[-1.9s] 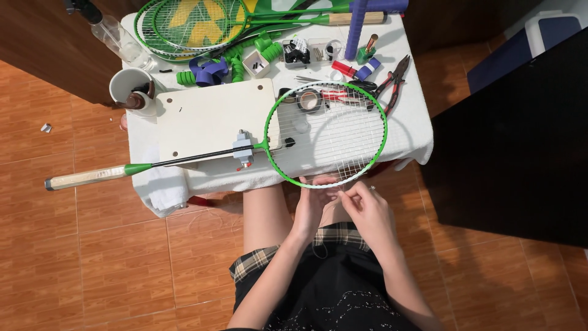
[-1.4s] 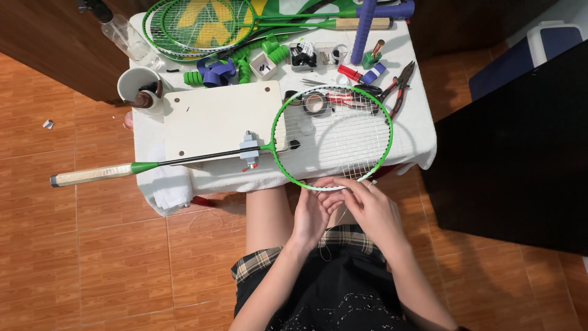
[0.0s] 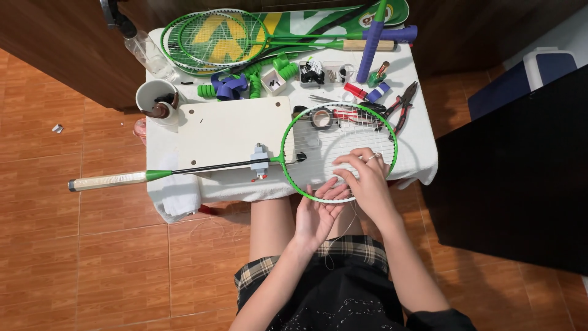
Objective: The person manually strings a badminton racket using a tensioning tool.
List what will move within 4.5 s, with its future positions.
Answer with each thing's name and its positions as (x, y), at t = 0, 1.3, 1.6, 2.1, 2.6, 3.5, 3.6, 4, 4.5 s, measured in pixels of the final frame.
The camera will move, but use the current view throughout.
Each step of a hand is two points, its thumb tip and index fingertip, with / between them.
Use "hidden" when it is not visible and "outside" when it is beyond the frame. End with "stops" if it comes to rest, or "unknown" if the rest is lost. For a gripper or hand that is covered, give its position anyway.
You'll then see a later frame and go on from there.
left hand: (307, 185)/(335, 180) (305, 193)/(330, 183) (302, 190)/(330, 178) (303, 186)/(332, 180) (300, 181)/(332, 177) (297, 181)/(328, 175) stops
right hand: (338, 173)/(339, 168) (340, 192)/(333, 184) (338, 188)/(337, 179) (328, 177)/(330, 174) (335, 173)/(334, 167) (332, 181)/(332, 174) stops

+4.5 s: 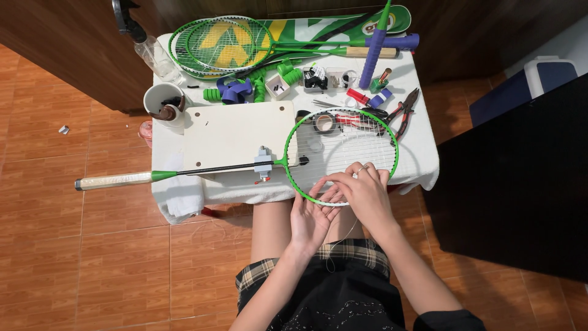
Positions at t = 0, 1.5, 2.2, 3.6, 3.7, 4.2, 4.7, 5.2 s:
thin white racket string: (352, 229) (351, 227) (355, 222) (356, 216) (356, 216) (355, 213) (355, 209) (353, 204)
left hand: (297, 187)/(326, 179) (294, 180)/(322, 170) (291, 173)/(324, 168) (295, 169)/(322, 162) (295, 169)/(323, 163) (292, 169)/(319, 158) (298, 167)/(319, 153) (303, 164)/(323, 153)
right hand: (337, 185)/(329, 179) (333, 175)/(330, 169) (324, 167)/(326, 163) (324, 163)/(324, 158) (324, 161)/(324, 158) (328, 158)/(327, 155) (328, 154)/(327, 152) (326, 142)/(328, 137)

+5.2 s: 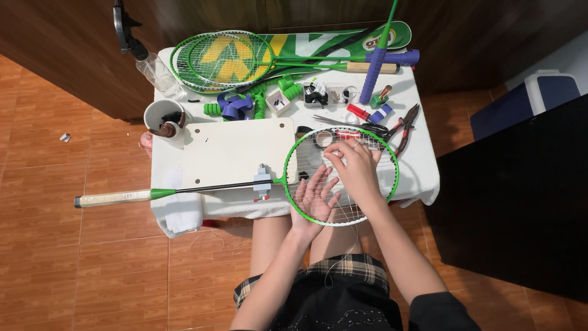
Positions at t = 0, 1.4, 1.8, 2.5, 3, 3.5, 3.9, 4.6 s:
thin white racket string: (353, 222) (351, 219) (352, 218) (350, 216) (349, 213) (350, 212) (348, 211) (336, 199)
left hand: (303, 180)/(323, 168) (300, 172)/(322, 160) (298, 169)/(316, 155) (298, 166)/(319, 155) (299, 163)/(318, 150) (299, 159)/(320, 145) (294, 158)/(321, 146) (299, 151)/(327, 139)
right hand: (326, 158)/(328, 153) (324, 154)/(327, 153) (324, 159)/(325, 156) (314, 154)/(315, 151) (320, 149)/(323, 146) (324, 148)/(326, 145) (320, 143)/(321, 140) (348, 110)/(346, 112)

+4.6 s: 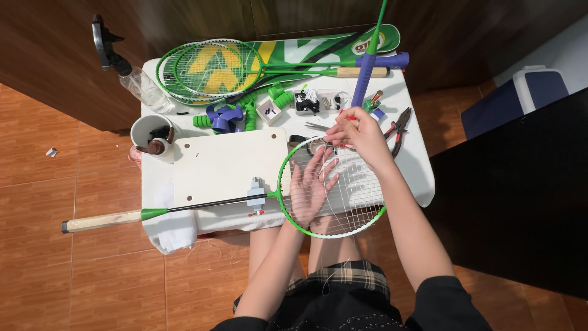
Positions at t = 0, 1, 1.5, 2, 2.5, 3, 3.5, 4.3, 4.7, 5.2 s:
thin white racket string: (333, 210) (331, 205) (330, 203) (329, 201) (332, 200) (332, 198) (330, 198) (338, 204) (333, 206) (332, 202)
left hand: (293, 162)/(322, 148) (300, 156)/(328, 144) (298, 154)/(328, 143) (297, 154)/(327, 145) (298, 154)/(329, 143) (297, 153)/(328, 142) (297, 153)/(327, 141) (239, 226)/(258, 238) (283, 182)/(283, 168) (280, 181)/(280, 164)
right hand: (342, 119)/(339, 121) (331, 147)/(332, 149) (329, 144)/(332, 142) (327, 142)/(331, 131) (331, 132)/(331, 129) (337, 123)/(333, 123) (329, 126)/(322, 124) (462, 64)/(465, 56) (324, 140)/(320, 138) (396, 90)/(385, 90)

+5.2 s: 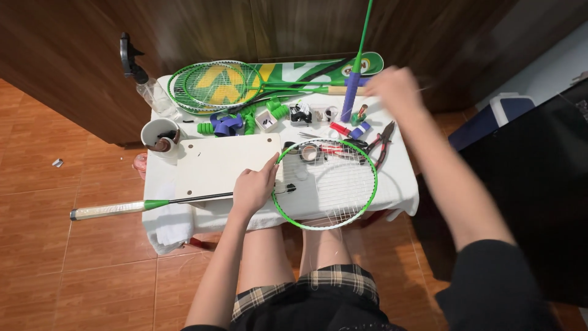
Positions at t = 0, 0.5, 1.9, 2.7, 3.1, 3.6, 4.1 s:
right hand: (378, 95)/(369, 95) (426, 89)/(425, 79) (347, 120)/(344, 114) (508, 110)/(515, 114) (385, 108)/(386, 99) (327, 132)/(325, 132) (507, 122)/(505, 123)

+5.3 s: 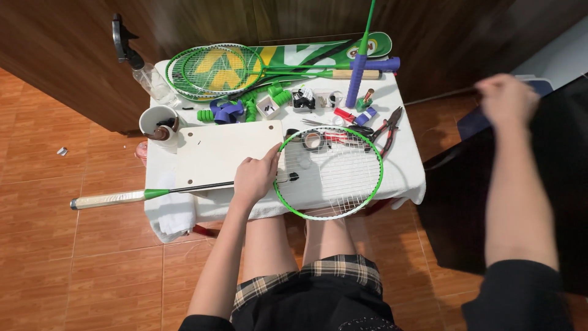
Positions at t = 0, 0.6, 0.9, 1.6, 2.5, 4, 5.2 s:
right hand: (479, 89)/(480, 90) (386, 97)/(383, 90) (326, 126)/(325, 123) (337, 119)/(336, 122) (352, 112)/(346, 108) (337, 117)/(330, 114) (387, 115)/(389, 119)

